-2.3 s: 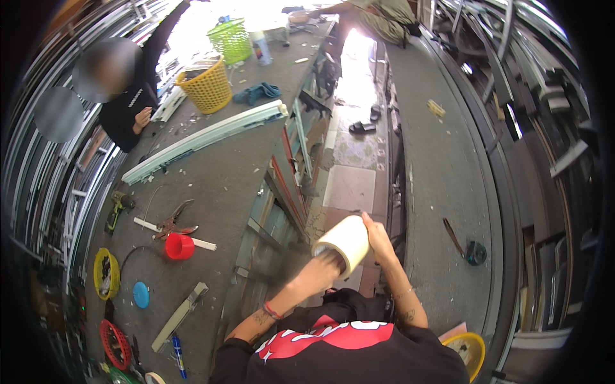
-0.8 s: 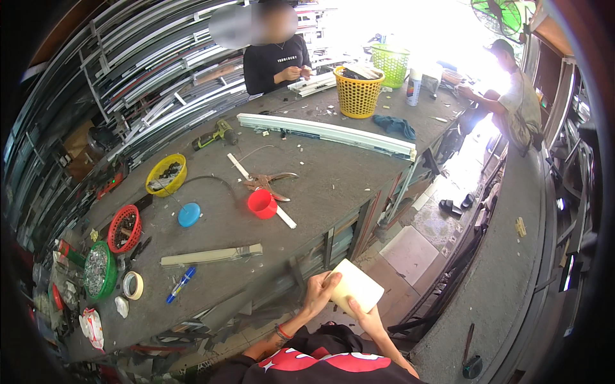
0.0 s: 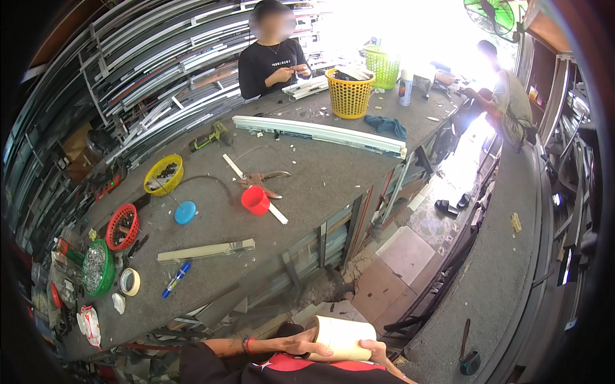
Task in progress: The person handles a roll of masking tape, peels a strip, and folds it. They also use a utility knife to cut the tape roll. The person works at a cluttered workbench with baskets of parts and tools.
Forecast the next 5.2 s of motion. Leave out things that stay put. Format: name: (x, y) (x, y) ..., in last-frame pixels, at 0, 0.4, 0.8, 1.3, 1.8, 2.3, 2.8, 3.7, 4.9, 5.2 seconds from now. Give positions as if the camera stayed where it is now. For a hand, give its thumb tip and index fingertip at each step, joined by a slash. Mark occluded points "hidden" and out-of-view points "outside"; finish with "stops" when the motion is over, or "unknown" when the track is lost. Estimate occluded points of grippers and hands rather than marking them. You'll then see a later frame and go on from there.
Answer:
wide cream masking tape roll: (343, 339) (333, 347) (337, 320) (354, 335) (349, 337) (350, 334) (358, 330) (303, 327) (157, 328) (169, 326)
left hand: (329, 352)/(342, 337) (320, 348)/(329, 352) (319, 307)/(327, 315) (361, 357)/(349, 350) (341, 359)/(332, 348) (339, 355)/(344, 336) (345, 349)/(347, 326) (290, 288)/(307, 293) (154, 344)/(177, 326) (144, 337)/(162, 315)
right hand: (357, 339)/(338, 335) (348, 341)/(331, 341) (345, 319)/(338, 317) (353, 309)/(347, 322) (360, 348)/(342, 322) (354, 352)/(354, 315) (354, 343)/(366, 316) (311, 303)/(317, 312) (143, 333)/(148, 330) (87, 307)/(87, 305)

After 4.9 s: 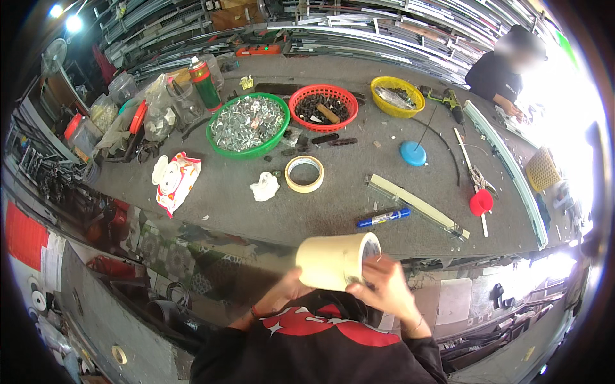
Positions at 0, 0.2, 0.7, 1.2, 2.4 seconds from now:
wide cream masking tape roll: (337, 261) (331, 255) (355, 282) (352, 266) (330, 202)
left hand: (297, 268)/(330, 255) (286, 252)/(321, 235) (320, 283)/(347, 251) (309, 263)/(340, 236) (296, 224)/(311, 198)
right hand: (353, 278)/(358, 274) (426, 266)/(432, 262) (555, 264)/(548, 274) unknown

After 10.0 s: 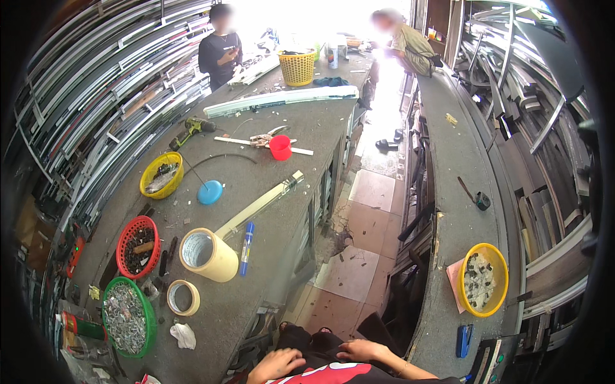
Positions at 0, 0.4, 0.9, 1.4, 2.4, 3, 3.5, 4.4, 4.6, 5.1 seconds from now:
left hand: (304, 363)/(301, 356) outside/(312, 371) (324, 378)/(330, 365) (303, 340)/(302, 339) (294, 335)/(291, 336) (262, 347)/(267, 353) (268, 372)/(272, 376) (281, 353)/(279, 347) (292, 352)/(289, 346) (296, 350)/(293, 341)
right hand: (338, 355)/(343, 349) (320, 349)/(323, 346) (314, 297)/(316, 295) (313, 336)/(307, 333) (316, 364)/(296, 352) (312, 372)/(284, 365) (328, 371)/(308, 366) unknown

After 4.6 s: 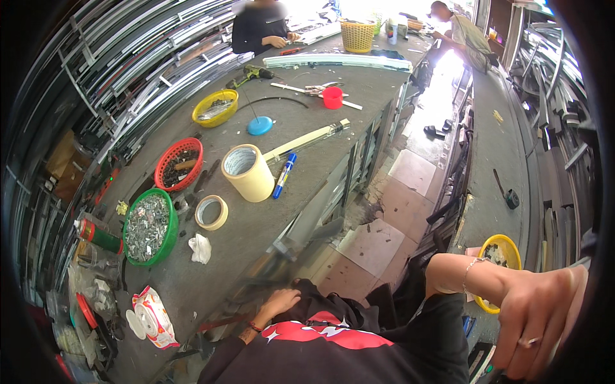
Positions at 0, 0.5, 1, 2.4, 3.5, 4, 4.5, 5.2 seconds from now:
wide cream masking tape roll: (248, 173) (248, 173) (248, 173) (274, 212) outside outside outside hidden
left hand: (298, 300)/(297, 294) (303, 295)/(303, 286) (306, 302)/(306, 294) (254, 253)/(255, 250) outside outside outside unknown

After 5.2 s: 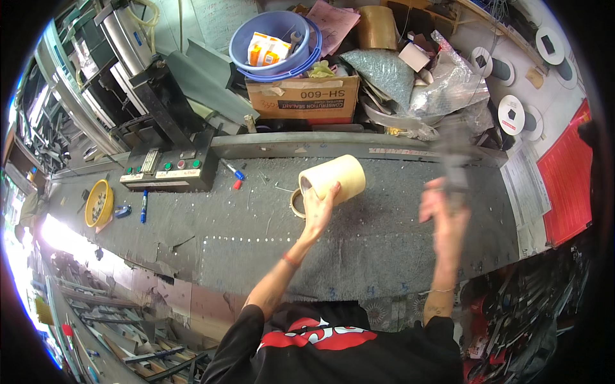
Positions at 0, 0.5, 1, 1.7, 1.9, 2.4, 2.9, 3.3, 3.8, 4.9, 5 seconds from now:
wide cream masking tape roll: (332, 181) (339, 179) (345, 172) (319, 166) (322, 171) (316, 175) (317, 190) (330, 208) (327, 213) (313, 179) (314, 180)
metal locking pliers: (455, 168) (523, 209) (382, 194) (537, 248) (377, 193) (386, 191) (414, 175) (407, 192) (380, 211) (443, 177) (472, 172)
left hand: (336, 183)/(333, 182) (342, 183)/(340, 181) (330, 174)/(331, 182) (308, 165)/(313, 175) (309, 171)/(317, 169) (296, 172)/(304, 179) (311, 192)/(310, 197) (328, 225)/(324, 222) (324, 212)/(326, 210) (292, 183)/(301, 188) (290, 181)/(301, 182)
right hand: (424, 206)/(420, 200) (452, 211)/(451, 205) (426, 218)/(426, 214) (482, 218)/(489, 205) (384, 214)/(385, 211) (387, 213)/(387, 212) (399, 203)/(397, 205) (400, 223)/(399, 220) (388, 234)/(386, 234) (423, 210)/(420, 212) (444, 201)/(439, 198)

